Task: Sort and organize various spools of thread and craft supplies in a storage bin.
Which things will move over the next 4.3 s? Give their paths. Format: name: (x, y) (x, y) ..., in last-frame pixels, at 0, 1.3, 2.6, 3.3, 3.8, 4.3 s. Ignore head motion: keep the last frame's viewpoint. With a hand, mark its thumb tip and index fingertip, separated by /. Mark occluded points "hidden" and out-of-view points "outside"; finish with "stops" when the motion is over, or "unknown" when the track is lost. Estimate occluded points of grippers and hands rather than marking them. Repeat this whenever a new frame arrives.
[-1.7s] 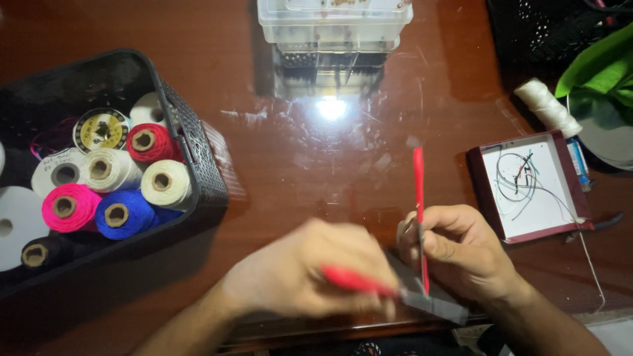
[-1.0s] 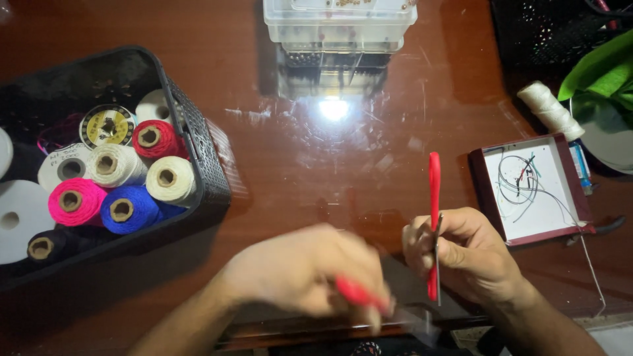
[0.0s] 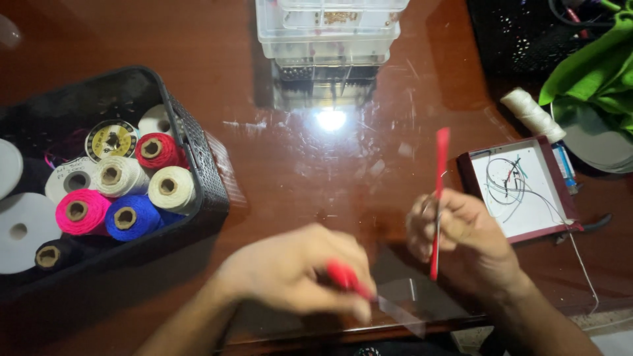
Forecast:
red-handled scissors with purple patterned blades: (364, 293) (310, 194) (363, 231) (327, 181) (344, 191) (359, 179)
red-handled scissors with plain steel blades: (438, 210) (496, 174) (397, 196) (373, 180) (350, 177) (357, 182)
left hand: (360, 315)/(363, 300) (324, 198)/(330, 192) (382, 232)/(376, 200) (334, 188)/(333, 154) (345, 192)/(341, 185) (354, 204)/(356, 173)
right hand: (447, 217)/(429, 221) (507, 196)/(499, 179) (440, 216)/(425, 194) (398, 219)/(392, 187) (357, 235)/(358, 200) (402, 183)/(411, 143)

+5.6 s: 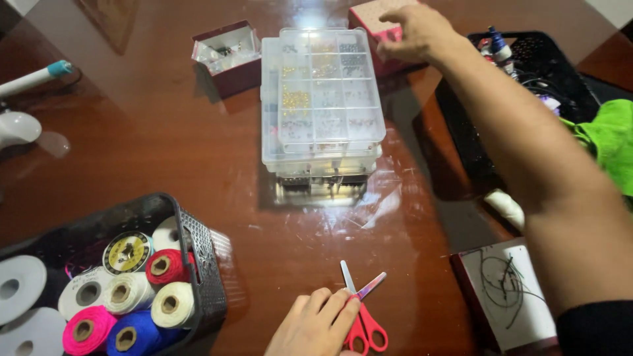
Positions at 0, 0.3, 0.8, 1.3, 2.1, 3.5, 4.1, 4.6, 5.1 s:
red-handled scissors with purple patterned blades: (360, 297) (318, 280) stops
pink gift box with dotted lid: (386, 28) (390, 38) (408, 93) (440, 159) stops
shallow maroon box lid with thread scraps: (506, 297) (506, 297) (506, 297) (506, 297) (483, 313) (471, 342) stops
slim spool of white thread: (506, 209) (506, 209) (506, 209) (506, 209) (506, 209) (522, 240) (510, 162) (461, 296) outside
left hand: (360, 354)/(353, 299) (351, 337)/(354, 299) outside/(357, 302) outside/(372, 322) (342, 322)/(341, 278) (440, 344)/(443, 282) (534, 250)/(506, 196) outside/(449, 313) outside
right hand: (390, 51)/(386, 23) (385, 82)/(373, 46) (391, 128)/(391, 107) (433, 194)/(417, 163) outside (550, 281)/(524, 241) (573, 284)/(529, 282) (523, 244)/(505, 249) (497, 343)/(482, 348)

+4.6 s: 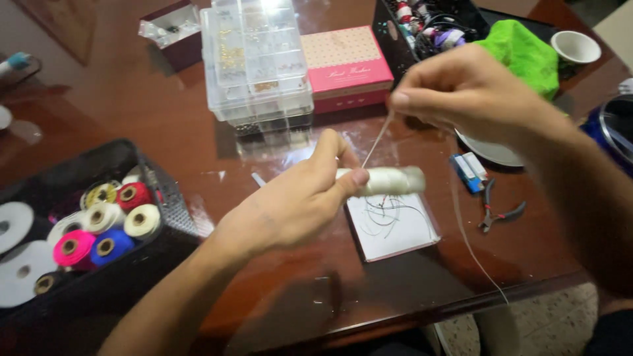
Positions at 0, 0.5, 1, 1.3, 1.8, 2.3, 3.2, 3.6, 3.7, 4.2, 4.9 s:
slim spool of white thread: (381, 181) (418, 261) (429, 234) (353, 155) (347, 179) (344, 228) (326, 225) (345, 280) (345, 292) (334, 281) (336, 289)
left hand: (368, 173)/(350, 166) (373, 236)/(363, 217) (354, 203)/(340, 180) (327, 182)/(322, 172) (319, 200)/(314, 194) (318, 234)/(312, 229) (295, 232)/(291, 227) (287, 261)/(295, 263) (296, 277)/(301, 275) (317, 305)/(303, 281) (339, 304)/(315, 298)
right hand: (399, 109)/(394, 122) (396, 196)/(391, 208) (389, 187)/(392, 201) (404, 233)/(403, 249) (397, 260)/(397, 269) (404, 210)/(397, 221) (385, 284)/(371, 274) (375, 279)/(355, 267) (371, 261)/(359, 256) (360, 259)/(355, 262) (340, 281)/(338, 268)

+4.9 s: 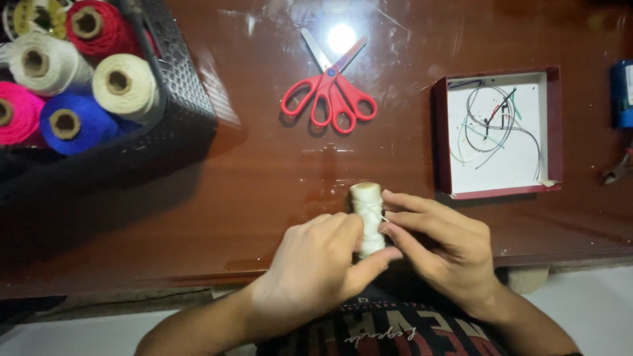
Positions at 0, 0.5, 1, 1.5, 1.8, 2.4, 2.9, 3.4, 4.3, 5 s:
slim spool of white thread: (368, 220) (381, 230) (374, 209) (377, 200) (382, 201) (379, 194) (378, 196) (383, 194) (380, 189) (368, 189)
left hand: (390, 260)/(357, 242) (364, 229)/(371, 184) (372, 246)/(356, 211) (370, 243)/(352, 215) (373, 255)/(357, 221) (358, 242)/(364, 231) (367, 235)/(363, 222) (370, 245)/(363, 226) (370, 234)/(364, 217) (371, 238)/(368, 222)
right hand: (392, 227)/(394, 212) (402, 221)/(392, 199) (392, 232)/(397, 215) (400, 248)/(412, 251) (396, 241)/(401, 229) (398, 226)/(402, 212) (394, 229)/(395, 215) (390, 231)/(389, 210) (382, 230)/(378, 217) (384, 220)/(377, 215)

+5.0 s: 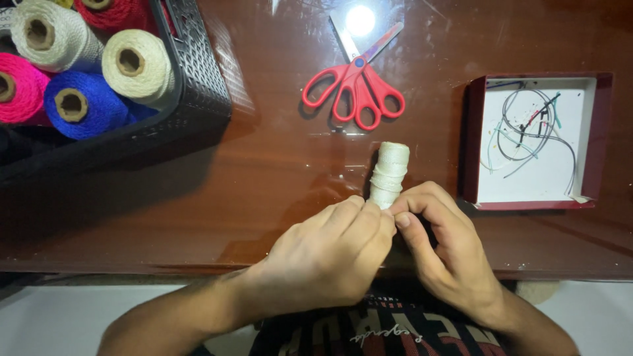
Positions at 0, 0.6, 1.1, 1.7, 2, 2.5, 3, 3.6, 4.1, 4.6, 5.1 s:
slim spool of white thread: (387, 186) (387, 184) (405, 187) (399, 197) (395, 196) (409, 186) (411, 190) (411, 189) (411, 188) (406, 187) (396, 193)
left hand: (388, 240)/(386, 223) (382, 236)/(383, 218) (375, 227)/(372, 210) (387, 236)/(384, 211) (399, 253)/(388, 214) (408, 243)/(396, 212) (390, 237)/(393, 224) (395, 242)/(391, 219) (396, 233)/(391, 216) (396, 232)/(392, 212) (393, 243)/(394, 225)
right hand: (400, 219)/(392, 213) (396, 225)/(392, 215) (386, 240)/(393, 192) (394, 233)/(395, 212) (410, 226)/(412, 208) (418, 227)/(419, 209) (423, 227)/(428, 210) (414, 228)/(419, 211) (408, 230)/(405, 211) (401, 226)/(404, 215) (402, 220)/(401, 219)

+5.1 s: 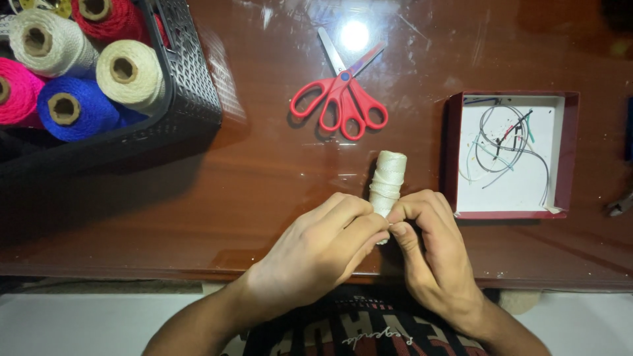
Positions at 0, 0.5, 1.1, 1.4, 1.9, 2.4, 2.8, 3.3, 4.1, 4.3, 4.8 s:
slim spool of white thread: (386, 196) (386, 196) (384, 196) (381, 197) (381, 197) (383, 197) (386, 201) (342, 219) (274, 183) outside outside
left hand: (383, 244)/(383, 226) (377, 240)/(385, 215) (380, 228)/(386, 209) (378, 228)/(384, 212) (378, 224)/(373, 206) (373, 231)/(387, 193) (382, 226)/(392, 185) (337, 242)/(335, 192) (153, 355)/(47, 268) outside outside
right hand: (392, 223)/(391, 222) (395, 224)/(392, 220) (401, 219)/(401, 206) (410, 221)/(409, 207) (393, 233)/(391, 213) (423, 221)/(422, 211) (400, 236)/(400, 221) (403, 262)/(417, 243) (317, 213)/(270, 150) (227, 42)/outside outside

